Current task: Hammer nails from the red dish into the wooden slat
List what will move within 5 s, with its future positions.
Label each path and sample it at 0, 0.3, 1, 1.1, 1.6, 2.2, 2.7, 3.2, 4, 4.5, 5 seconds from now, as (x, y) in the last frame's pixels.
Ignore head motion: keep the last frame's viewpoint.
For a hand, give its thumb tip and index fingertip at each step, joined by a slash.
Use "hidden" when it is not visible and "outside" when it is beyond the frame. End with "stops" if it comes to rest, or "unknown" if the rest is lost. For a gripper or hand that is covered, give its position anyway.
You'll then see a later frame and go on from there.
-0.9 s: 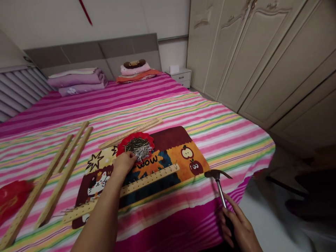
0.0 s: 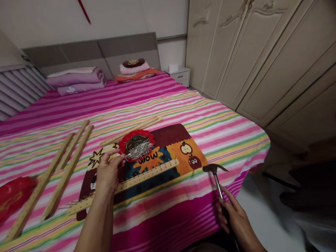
claw hammer: (220, 194) (221, 196) (222, 196) (222, 196) (221, 197) (222, 197) (219, 194) (177, 185) (209, 187) (212, 190) (209, 195)
metal nail: (124, 155) (147, 170) (158, 186) (158, 188) (157, 180) (155, 171) (158, 170) (155, 171) hidden hidden hidden
metal nail: hidden hidden hidden hidden hidden hidden hidden hidden hidden (135, 151) (141, 173)
left hand: (127, 154)/(121, 150) (149, 175)/(145, 168) (157, 187)/(157, 186) (158, 191)/(157, 189) (165, 203)/(166, 205) (157, 172)/(155, 171) (157, 172)/(157, 172) (155, 173)/(156, 172) (136, 151)/(137, 153) (135, 148)/(135, 150) (141, 175)/(136, 171)
right hand: (220, 196)/(219, 185) (220, 197)/(219, 185) (220, 198)/(220, 185) (221, 198)/(220, 185) (220, 199)/(219, 185) (221, 199)/(220, 186) (220, 199)/(214, 182) (181, 192)/(170, 176) (211, 192)/(205, 177) (215, 195)/(208, 180) (212, 201)/(205, 184)

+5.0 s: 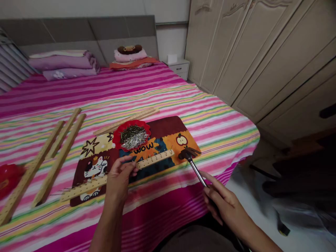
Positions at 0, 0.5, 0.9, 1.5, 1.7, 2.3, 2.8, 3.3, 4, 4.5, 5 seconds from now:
claw hammer: (202, 181) (202, 182) (202, 182) (202, 182) (202, 181) (203, 181) (173, 176) (175, 177) (201, 178) (199, 181) (198, 184)
metal nail: (136, 161) (144, 166) (147, 169) (145, 166) (144, 163) (147, 161) (147, 161) (146, 161) hidden hidden hidden
left hand: (137, 162)/(131, 158) (145, 169)/(141, 167) (143, 172)/(143, 172) (144, 168)/(142, 168) (146, 164)/(143, 165) (147, 162)/(147, 163) (147, 163)/(148, 163) (146, 164)/(148, 163) (130, 144)/(132, 145) (126, 140)/(126, 141) (122, 140)/(121, 141)
right hand: (204, 186)/(198, 172) (203, 186)/(198, 172) (203, 186)/(198, 172) (203, 185)/(198, 171) (203, 184)/(198, 171) (203, 185)/(198, 172) (177, 182)/(167, 169) (177, 182)/(169, 168) (202, 182)/(196, 170) (200, 185)/(195, 171) (199, 189)/(194, 174)

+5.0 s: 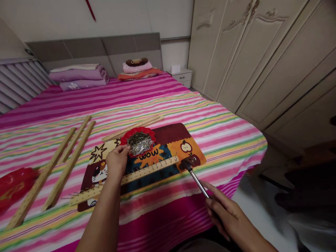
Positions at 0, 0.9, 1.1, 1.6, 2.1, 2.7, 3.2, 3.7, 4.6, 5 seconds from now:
claw hammer: (204, 192) (203, 192) (204, 192) (200, 192) (166, 185) (193, 186) (202, 187) (202, 190) (200, 192) (170, 189)
metal nail: (129, 144) (146, 166) (148, 167) (148, 168) (148, 169) hidden hidden hidden hidden hidden
metal nail: hidden hidden hidden hidden hidden hidden hidden (128, 155) (144, 170) (143, 171)
left hand: (130, 146)/(128, 147) (145, 168)/(145, 168) (147, 169)/(148, 168) (148, 171)/(149, 169) (147, 173)/(149, 171) (140, 166)/(140, 164) (134, 153)/(133, 154) (131, 159)/(127, 157) (143, 173)/(143, 172) (142, 174)/(144, 173)
right hand: (205, 196)/(199, 182) (204, 196)/(198, 182) (205, 195)/(198, 182) (199, 196)/(193, 181) (168, 190)/(159, 176) (194, 189)/(188, 177) (203, 191)/(198, 178) (203, 195)/(197, 181) (201, 196)/(195, 182) (172, 194)/(163, 180)

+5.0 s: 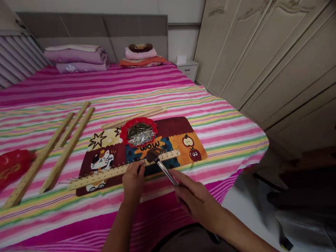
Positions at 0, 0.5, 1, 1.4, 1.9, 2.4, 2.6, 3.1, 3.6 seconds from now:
claw hammer: (173, 181) (162, 180) (202, 180) (208, 180) (206, 183) (206, 191) (207, 193) (204, 193) (204, 193)
metal nail: hidden hidden hidden hidden (133, 133) (125, 136) (123, 139) (136, 163) (138, 162)
left hand: (143, 165)/(145, 164) (141, 165)/(144, 165) (135, 149)/(135, 147) (146, 137)/(146, 139) (136, 134)/(135, 133) (130, 135)/(124, 134) (124, 139)/(120, 138) (134, 164)/(133, 162) (137, 164)/(136, 162)
right hand: (176, 186)/(166, 171) (166, 186)/(155, 173) (205, 184)/(198, 172) (211, 184)/(202, 175) (210, 188)/(201, 176) (209, 198)/(201, 181) (211, 201)/(202, 182) (208, 200)/(199, 181) (207, 199)/(197, 182)

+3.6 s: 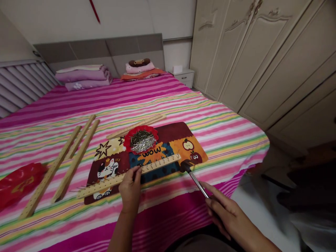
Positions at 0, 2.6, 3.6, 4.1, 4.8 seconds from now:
claw hammer: (203, 192) (198, 227) (202, 206) (203, 199) (207, 192)
wooden slat studded with nails: (131, 174) (148, 167) (156, 165) stops
left hand: (140, 169)/(139, 167) (113, 186)/(104, 185) (109, 188)/(107, 183) (116, 166)/(117, 162) (144, 143)/(144, 145)
right hand: (205, 196)/(197, 183) (205, 238)/(187, 217) unknown

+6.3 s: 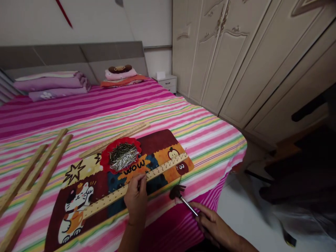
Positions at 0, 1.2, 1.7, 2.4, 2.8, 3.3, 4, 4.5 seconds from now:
claw hammer: (193, 211) (192, 211) (193, 210) (165, 194) (182, 208) (187, 218) stops
metal nail: hidden hidden hidden hidden hidden hidden (111, 170) (116, 210)
left hand: (144, 177)/(144, 175) (149, 176)/(147, 173) (148, 177)/(148, 175) (146, 180)/(148, 179) (146, 182)/(147, 178) (119, 166)/(122, 166) (109, 168)/(105, 171) (111, 218)/(112, 216)
right hand: (196, 215)/(188, 203) (194, 215)/(187, 204) (193, 216)/(185, 201) (165, 202)/(160, 187) (185, 219)/(178, 198) (190, 222)/(181, 211) stops

